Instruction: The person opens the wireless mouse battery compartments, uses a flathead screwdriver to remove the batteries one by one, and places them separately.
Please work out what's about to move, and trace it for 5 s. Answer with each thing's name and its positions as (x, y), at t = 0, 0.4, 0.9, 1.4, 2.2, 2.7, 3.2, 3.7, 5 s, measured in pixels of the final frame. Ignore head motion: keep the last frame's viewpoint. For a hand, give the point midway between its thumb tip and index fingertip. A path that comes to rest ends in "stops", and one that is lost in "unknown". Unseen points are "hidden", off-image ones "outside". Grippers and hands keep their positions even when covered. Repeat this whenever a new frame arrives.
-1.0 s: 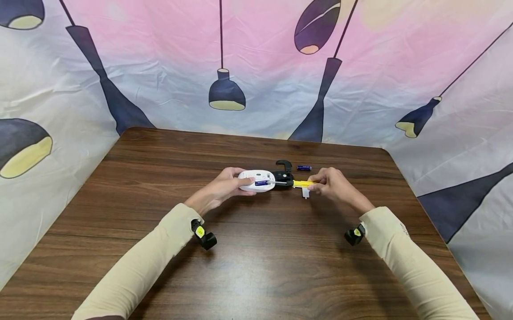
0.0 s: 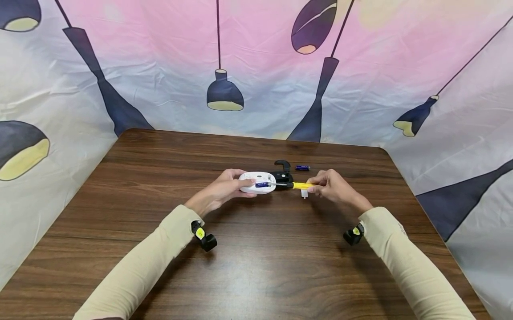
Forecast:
yellow-handled screwdriver: (293, 185) (293, 186) (293, 187) (299, 179) (321, 166) (323, 172) stops
right hand: (302, 187) (300, 189) (298, 190) (307, 185) (325, 183) (323, 188) (322, 189) (324, 186) (278, 184)

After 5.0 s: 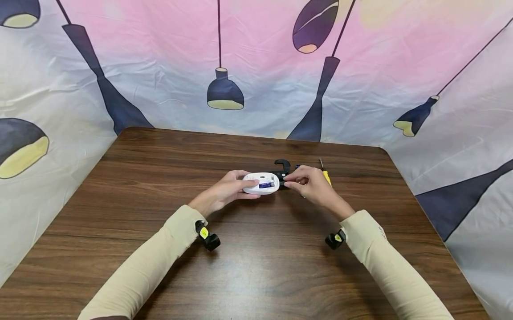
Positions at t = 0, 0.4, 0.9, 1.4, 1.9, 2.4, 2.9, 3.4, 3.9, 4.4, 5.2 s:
blue battery: (266, 185) (266, 185) (265, 186) (265, 187) (265, 186) (267, 186) (277, 180) (298, 178) (314, 187) (318, 194) (318, 195)
right hand: (279, 183) (268, 184) (265, 185) (265, 185) (266, 185) (268, 183) (278, 177) (299, 177) (316, 185) (320, 193) (321, 197)

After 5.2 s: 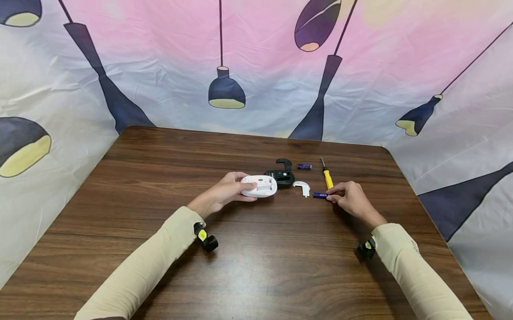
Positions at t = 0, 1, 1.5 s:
white wireless mouse: (259, 186) (258, 196) (257, 196)

